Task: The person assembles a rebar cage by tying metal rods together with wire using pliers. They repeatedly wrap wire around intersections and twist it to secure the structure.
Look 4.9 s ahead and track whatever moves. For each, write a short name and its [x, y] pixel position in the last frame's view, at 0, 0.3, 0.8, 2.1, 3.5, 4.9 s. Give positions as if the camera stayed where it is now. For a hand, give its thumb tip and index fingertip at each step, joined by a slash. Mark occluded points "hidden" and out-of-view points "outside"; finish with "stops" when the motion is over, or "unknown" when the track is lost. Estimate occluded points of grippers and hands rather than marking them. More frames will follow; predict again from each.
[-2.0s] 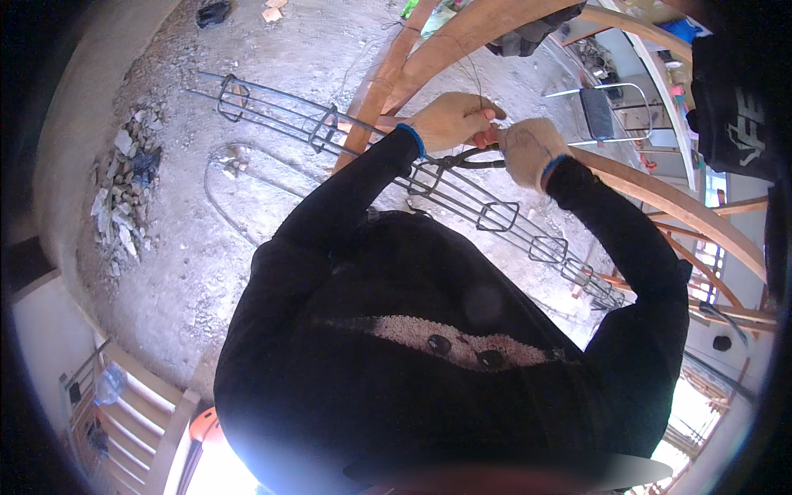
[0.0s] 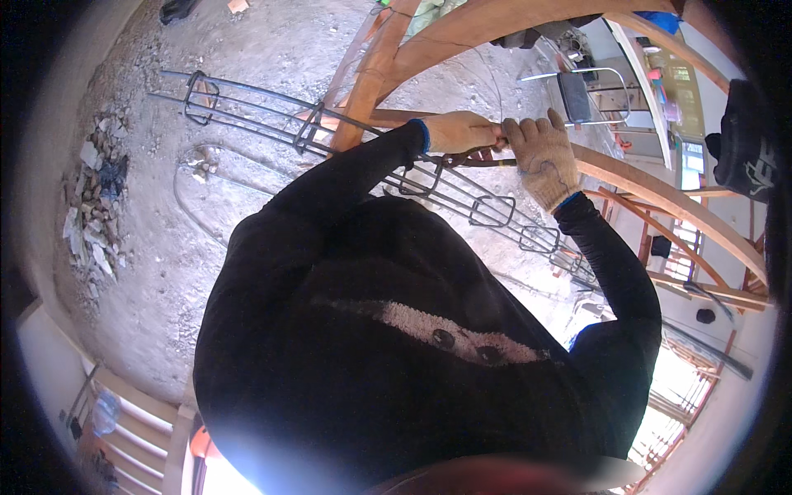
green-handled pliers: [483, 155] [484, 152] [483, 150] [486, 153] [476, 148] [499, 133]
left hand: [502, 147]/[498, 147] [495, 129]/[496, 140] [492, 125]/[492, 138] [480, 153]/[476, 150] [492, 165]/[495, 152] [477, 133]/[477, 97]
right hand: [518, 143]/[509, 119] [520, 146]/[515, 121] [515, 146]/[513, 126] [493, 136]/[490, 115] [511, 138]/[511, 125] [511, 171]/[536, 162]

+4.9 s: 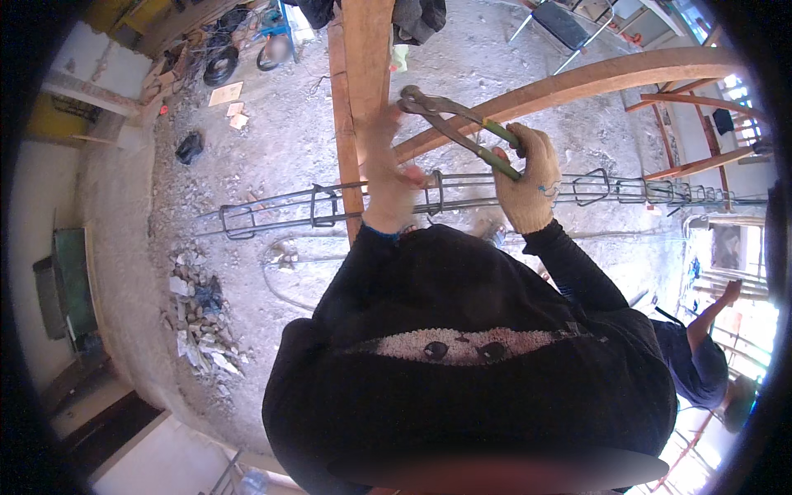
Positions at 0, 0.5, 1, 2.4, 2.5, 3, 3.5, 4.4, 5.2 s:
green-handled pliers: [460, 126] [418, 156] [438, 209] [377, 182] [375, 183] [365, 121] [347, 196] [376, 214] [378, 218]
thin tie wire: hidden [402, 161] [403, 158] [398, 218] [375, 216] [250, 213] [250, 156] [279, 119] [575, 248]
left hand: [423, 147]/[409, 116] [403, 186]/[407, 182] [344, 153]/[325, 148] [382, 223]/[391, 226] [357, 223]/[360, 228] [251, 237]/[276, 246] [268, 210]/[285, 221] [297, 177]/[309, 187] [539, 248]/[534, 250]
right hand: [495, 151]/[509, 128] [450, 169]/[471, 138] [459, 174]/[493, 159] [422, 207]/[410, 205] [418, 207]/[410, 205] [403, 166]/[396, 183] [376, 216]/[389, 216] [395, 240]/[404, 240] [629, 230]/[609, 218]

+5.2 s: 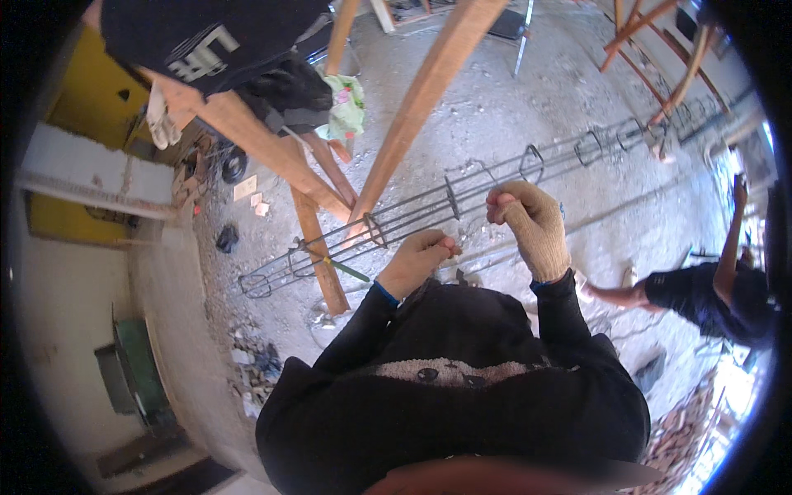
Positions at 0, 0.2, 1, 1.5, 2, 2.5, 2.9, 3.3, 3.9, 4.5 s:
thin tie wire: [474, 235] [507, 239] [516, 221] [528, 252] [534, 275] [514, 298] [508, 310] [511, 285] [517, 279] [519, 289]
left hand: [447, 247]/[452, 250] [459, 260]/[462, 261] [473, 234]/[484, 215] [497, 268]/[500, 252] [505, 288]/[515, 277] [487, 305]/[504, 298] [487, 298]/[504, 301] [496, 272]/[504, 263] [502, 285]/[505, 266] [503, 295]/[512, 282]
right hand: [506, 195]/[492, 193] [566, 200]/[542, 191] [535, 268]/[523, 252] [539, 304]/[529, 291] [543, 294]/[552, 280] [529, 309]/[524, 297] [513, 327]/[505, 318] [520, 301]/[529, 290] [519, 301]/[533, 280] [524, 305]/[532, 289]

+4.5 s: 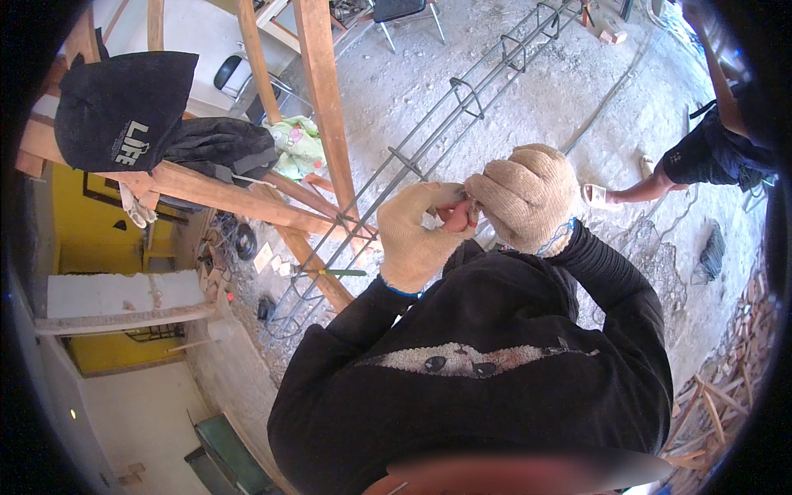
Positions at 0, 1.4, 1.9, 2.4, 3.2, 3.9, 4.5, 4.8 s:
thin tie wire: [469, 196] [459, 218] [461, 157] [454, 160] [463, 154] [455, 146] [456, 143] [451, 158]
left hand: [464, 213]/[459, 193] [435, 231]/[441, 207] [438, 182]/[445, 174] [431, 194]/[446, 196] [468, 205]/[463, 191] [431, 182]/[461, 201] [447, 208]/[457, 207] [450, 209]/[456, 194]
right hand: [486, 210]/[470, 183] [465, 227]/[467, 218] [471, 201]/[481, 190] [467, 198]/[475, 185] [464, 198]/[472, 194] [464, 208]/[467, 192] [477, 220]/[462, 199] [468, 214]/[459, 189]

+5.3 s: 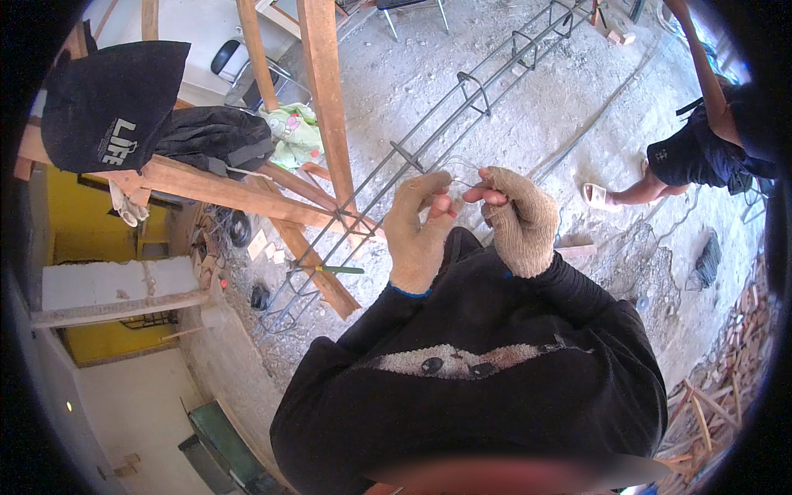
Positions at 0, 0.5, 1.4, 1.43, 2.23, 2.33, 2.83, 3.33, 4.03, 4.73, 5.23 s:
thin tie wire: [458, 167] [472, 190] [484, 234] [484, 233] [396, 195] [395, 186] [411, 210] [432, 237] [424, 242] [445, 228] [463, 167]
left hand: [453, 208]/[446, 185] [466, 218]/[463, 183] [476, 241]/[480, 223] [476, 241]/[481, 223] [308, 188]/[297, 182] [300, 180]/[289, 177] [318, 207]/[319, 208] [418, 245]/[410, 238] [413, 233]/[407, 228] [408, 237]/[392, 220] [359, 222]/[353, 231]
right hand: [486, 198]/[479, 169] [489, 204]/[477, 179] [483, 232]/[471, 242] [484, 232]/[472, 243] [471, 203]/[462, 190] [472, 194]/[463, 177] [494, 210]/[484, 201] [454, 234]/[438, 211] [431, 233]/[426, 234] [458, 218]/[458, 219] [479, 172]/[481, 172]

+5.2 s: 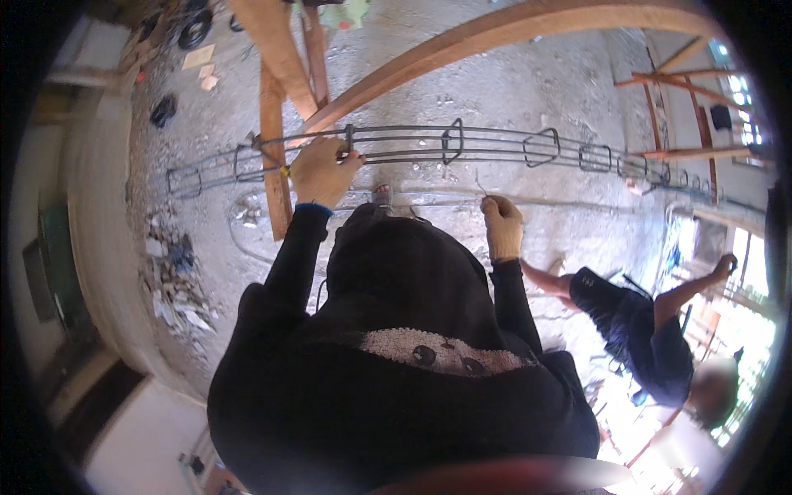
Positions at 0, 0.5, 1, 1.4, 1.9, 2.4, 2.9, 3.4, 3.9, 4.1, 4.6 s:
thin tie wire: [479, 183] [450, 159] [447, 152] [450, 150] [449, 163] [456, 164] [460, 167] [434, 174] [457, 164] [439, 157] [443, 155]
left hand: [361, 153]/[345, 153] [404, 153]/[396, 131] [455, 140]/[457, 124] [455, 146]/[454, 137] [453, 158]/[452, 156] [452, 162]/[453, 158] [447, 173]/[452, 165] [451, 157]/[447, 160] [433, 155]/[429, 157] [429, 152]/[425, 153] [441, 138]/[439, 143]
right hand: [488, 202]/[486, 199] [461, 171]/[457, 164] [456, 158]/[449, 155] [445, 154]/[439, 153] [445, 170]/[445, 170] [462, 173]/[452, 171] [478, 169]/[467, 173] [452, 219]/[451, 210] [479, 169]/[468, 182] [455, 158]/[444, 171] [446, 168]/[445, 165]

